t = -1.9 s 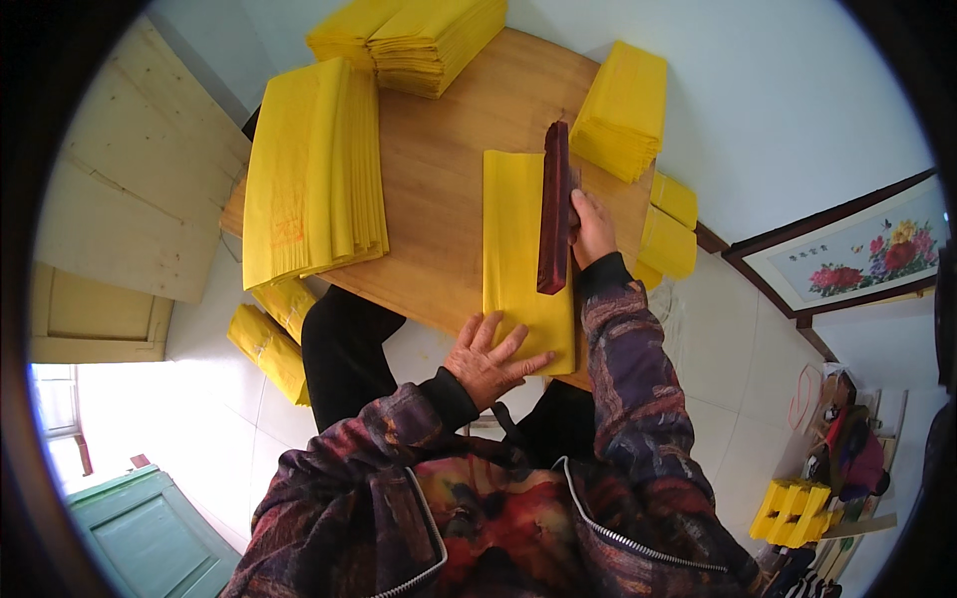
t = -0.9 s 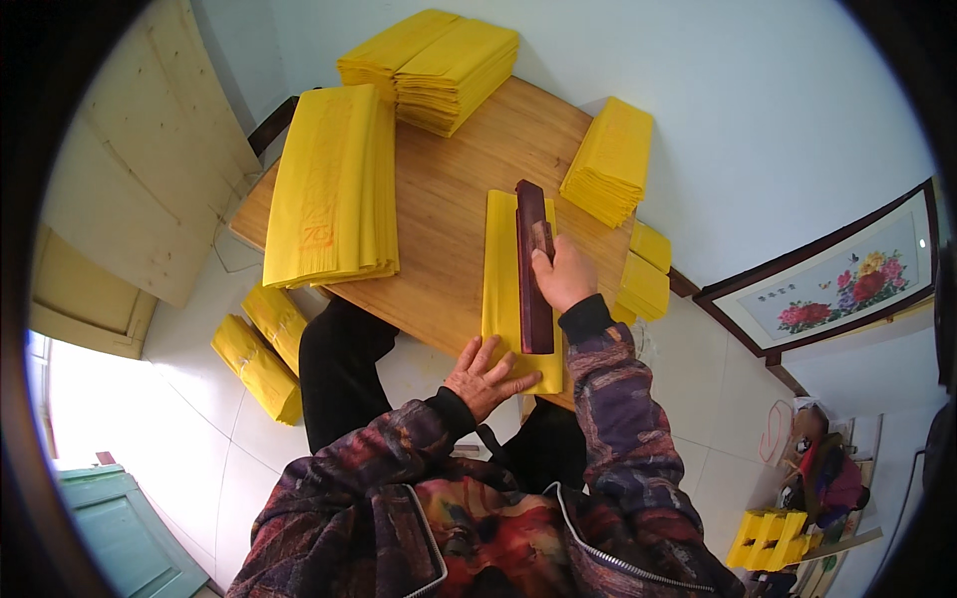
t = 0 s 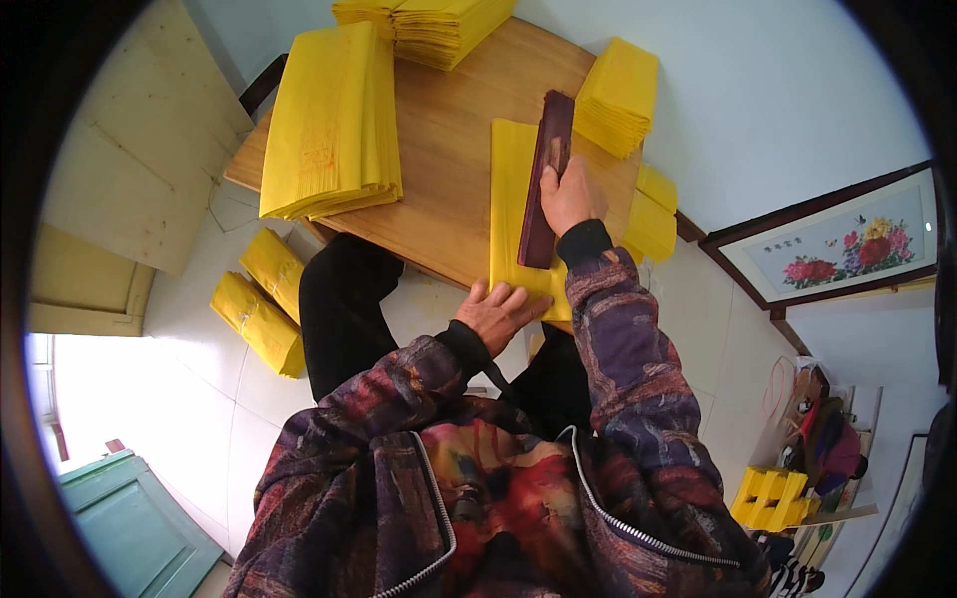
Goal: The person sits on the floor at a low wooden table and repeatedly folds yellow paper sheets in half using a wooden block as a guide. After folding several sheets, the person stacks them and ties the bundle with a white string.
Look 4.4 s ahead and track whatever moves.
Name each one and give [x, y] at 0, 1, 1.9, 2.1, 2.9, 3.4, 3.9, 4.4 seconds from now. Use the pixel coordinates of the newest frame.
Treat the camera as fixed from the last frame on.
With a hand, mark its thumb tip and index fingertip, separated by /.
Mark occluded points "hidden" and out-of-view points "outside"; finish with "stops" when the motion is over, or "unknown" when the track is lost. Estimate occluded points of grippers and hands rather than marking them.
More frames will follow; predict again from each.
dark red wooden block: [546, 179] [525, 201] [523, 208] [523, 206] [521, 206] [519, 204] [518, 204] [600, 188]
left hand: [512, 318]/[548, 301] [516, 318]/[545, 300] [521, 341]/[534, 318] [500, 334]/[504, 321] [530, 354]/[536, 326] [483, 333]/[489, 332] [454, 342]/[461, 342] [462, 311]/[467, 309]
right hand: [547, 171]/[567, 175] [521, 190]/[543, 190] [518, 194]/[539, 188] [519, 194]/[540, 189] [517, 194]/[539, 190] [520, 194]/[535, 188] [517, 189]/[531, 184] [621, 178]/[606, 181]

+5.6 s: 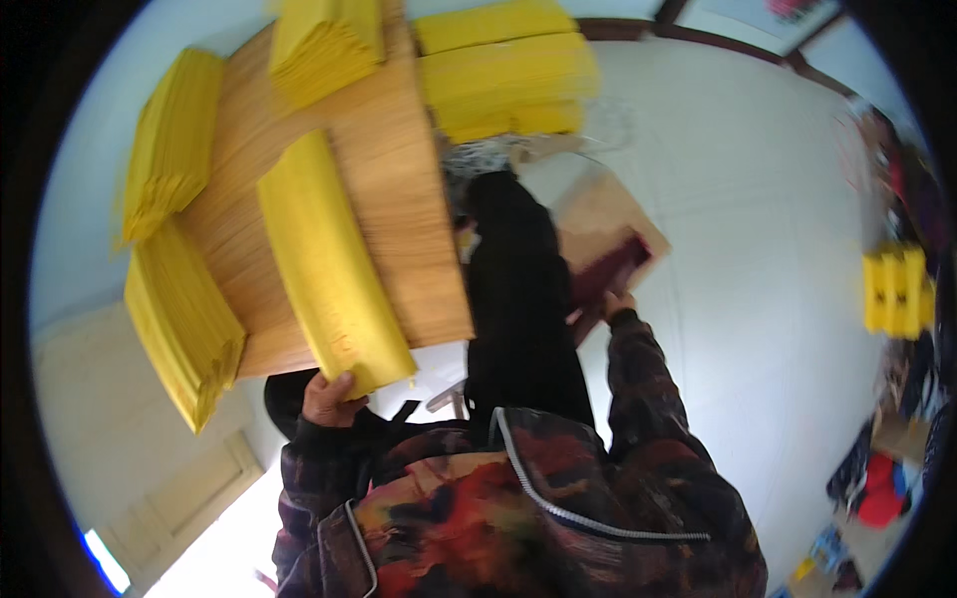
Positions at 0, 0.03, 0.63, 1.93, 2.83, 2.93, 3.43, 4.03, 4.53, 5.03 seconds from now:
dark red wooden block: [607, 278] [610, 279] [641, 260] hidden hidden hidden hidden hidden [613, 279] [613, 279]
folded yellow paper sheet: [329, 266] [329, 265] [323, 274] [149, 356] [171, 332] [170, 335] [167, 330] hidden hidden hidden
stack of folded yellow paper with red stamp: [181, 317] [181, 317] [181, 317] [181, 317] [181, 317] [181, 317] [181, 317] [199, 309] [286, 294] [273, 297]
left hand: [345, 373]/[356, 356] [345, 377]/[356, 359] [366, 368]/[380, 361] [189, 420]/[188, 393] [162, 342]/[176, 318] [164, 342]/[177, 317] [160, 338]/[179, 315] [175, 326]/[194, 307] [247, 317]/[243, 283] [220, 321]/[258, 294]
right hand: [604, 298]/[609, 293] [600, 301]/[604, 292] [619, 268]/[618, 268] [145, 305]/[146, 295] [181, 295]/[192, 285] [178, 304]/[189, 293] [181, 289]/[196, 279] [208, 271]/[225, 260] [326, 262]/[328, 251] [353, 290]/[362, 266]

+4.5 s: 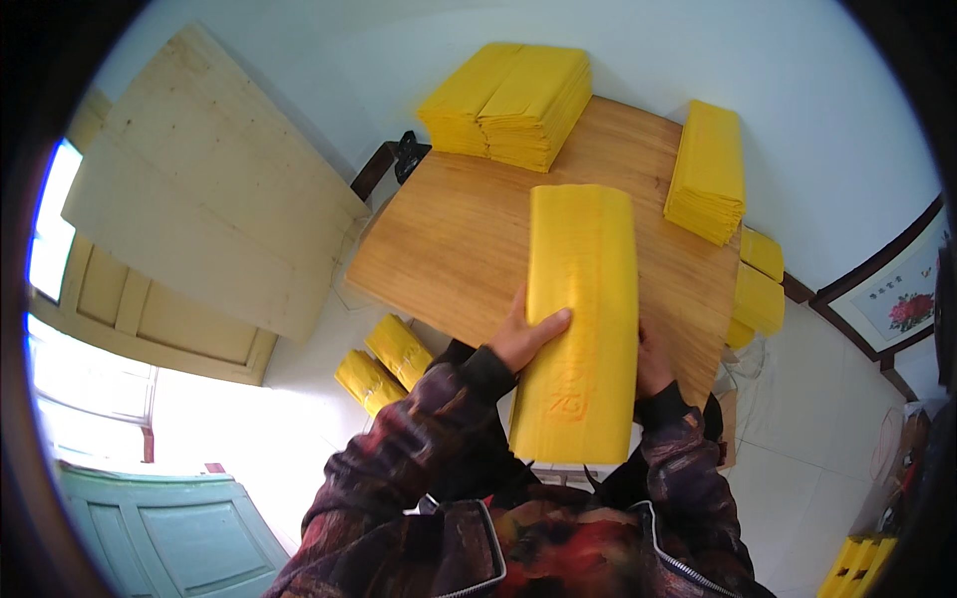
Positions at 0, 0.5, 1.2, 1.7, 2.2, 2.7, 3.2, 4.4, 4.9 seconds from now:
stack of folded yellow paper with red stamp: [579, 320] [600, 322] [598, 328] [604, 324] [595, 315] [553, 306] [585, 317] [598, 321] [598, 321]
white string: hidden hidden hidden hidden hidden hidden [780, 396] [570, 463] [634, 413]
left hand: [567, 313]/[547, 278] [560, 297]/[573, 302] [559, 322]/[552, 287] [539, 292]/[554, 277] [489, 314]/[511, 324] [451, 346]/[469, 355] [471, 316]/[493, 322] [533, 450]/[533, 455] [519, 366]/[522, 359]
right hand: [619, 325]/[612, 315] [629, 359]/[634, 347] [664, 367]/[657, 360] [657, 369]/[653, 363] [725, 390]/[720, 391] [700, 343]/[697, 340] [781, 418]/[779, 413] [611, 474]/[608, 476] [636, 424]/[641, 426]

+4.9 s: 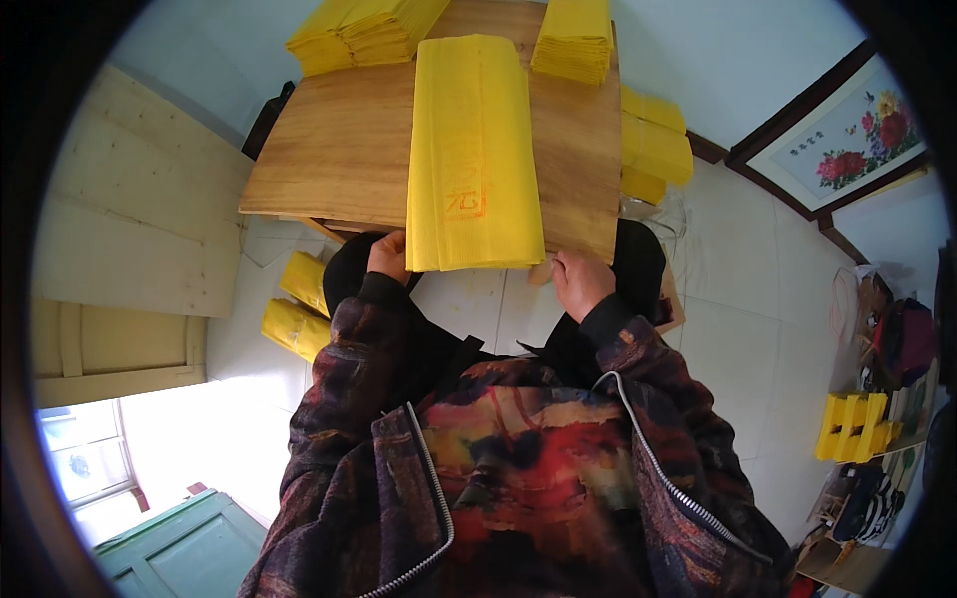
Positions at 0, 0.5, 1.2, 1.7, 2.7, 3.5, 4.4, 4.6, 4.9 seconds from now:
stack of folded yellow paper with red stamp: [473, 154] [473, 154] [473, 154] [473, 154] [473, 154] [467, 159] [425, 223] stops
white string: [549, 259] [536, 237] [541, 159] [378, 144] [384, 145] [532, 114] [500, 207] [511, 195] [547, 199]
left hand: [420, 243]/[421, 237] [395, 202]/[387, 206] [356, 148]/[352, 151] [332, 131]/[328, 131] [346, 142]/[345, 141] [436, 143]/[429, 148] [392, 210]/[396, 215] stops
right hand: [553, 266]/[560, 269] [553, 225]/[560, 227] [559, 153]/[565, 160] [587, 129]/[586, 149] [582, 124]/[576, 135] [516, 133]/[526, 147] [487, 213]/[492, 221] [497, 202]/[498, 206] [601, 158]/[604, 156]

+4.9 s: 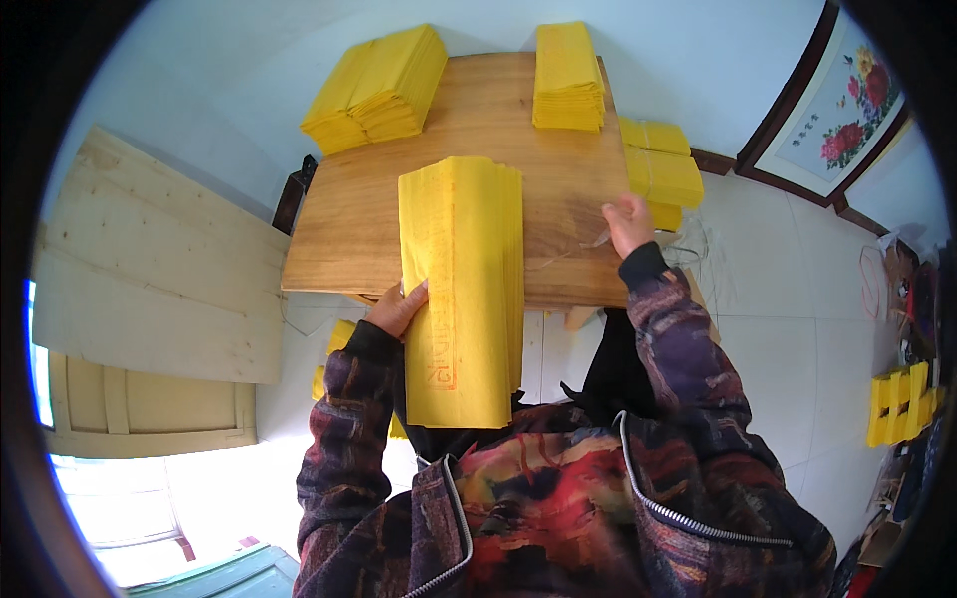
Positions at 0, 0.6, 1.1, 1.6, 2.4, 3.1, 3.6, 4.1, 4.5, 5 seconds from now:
stack of folded yellow paper with red stamp: [461, 290] [457, 290] [460, 309] [434, 109] [452, 144] [449, 143] [460, 141] [501, 220] [486, 234] [495, 230]
white string: [568, 253] [564, 291] hidden hidden hidden hidden hidden hidden hidden [410, 227]
left hand: [427, 282]/[430, 283] [421, 285]/[430, 282] [412, 314]/[428, 296] [427, 197]/[423, 172] [402, 265]/[400, 235] [383, 298]/[381, 262] [463, 232]/[447, 209] [456, 229]/[443, 235] [439, 232]/[439, 239] [454, 229]/[445, 241]
right hand: [613, 202]/[616, 200] [517, 289]/[492, 297] [505, 310]/[484, 299] [524, 152]/[502, 120] [549, 162]/[520, 147] [537, 196]/[515, 162] [530, 189]/[507, 171] [512, 197]/[473, 225] [513, 199]/[485, 220] [541, 224]/[534, 231]

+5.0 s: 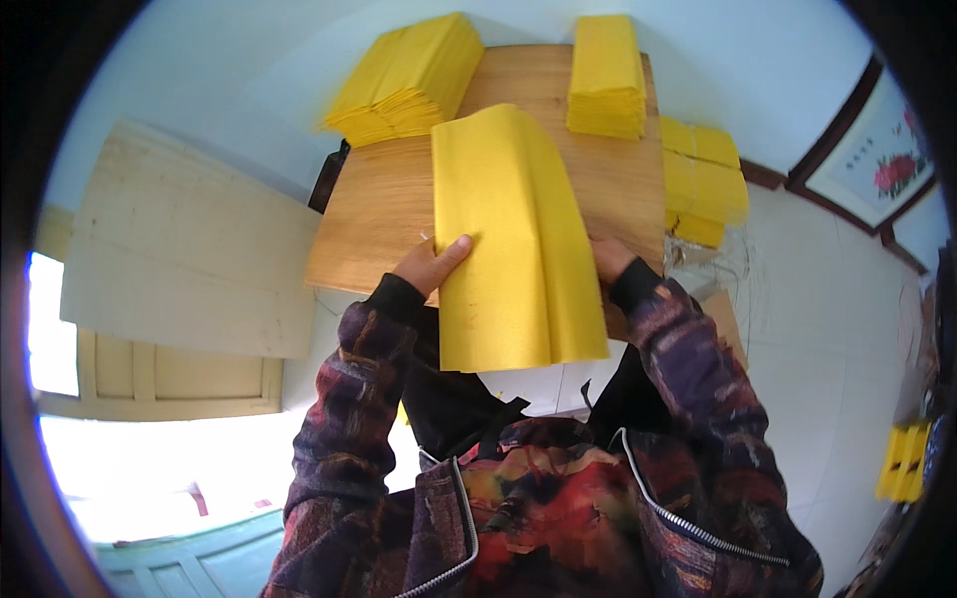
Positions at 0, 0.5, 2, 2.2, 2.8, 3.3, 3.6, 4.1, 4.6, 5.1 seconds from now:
stack of folded yellow paper with red stamp: [513, 244] [541, 227] [495, 248] [495, 247] [500, 233] [515, 229] [511, 234] [493, 241] [499, 235] [493, 247]
white string: [426, 235] [440, 232] [392, 268] [344, 282] [430, 290] [419, 210] [423, 210] [423, 203] [426, 253] [403, 338]
left hand: [469, 241]/[464, 249] [466, 228]/[471, 242] [333, 256]/[333, 246] [286, 264]/[285, 254] [425, 241]/[421, 218] [472, 191]/[471, 179] [469, 192]/[470, 182] [457, 198]/[471, 195] [396, 229]/[413, 230] [382, 373]/[399, 373]
right hand: [564, 239]/[559, 243] [613, 209]/[595, 213] [513, 259]/[520, 212] [514, 260]/[520, 212] [508, 262]/[513, 211] [545, 175]/[546, 158] [515, 193]/[532, 163] [499, 202]/[528, 166] [504, 198]/[535, 160] [581, 222]/[587, 196]

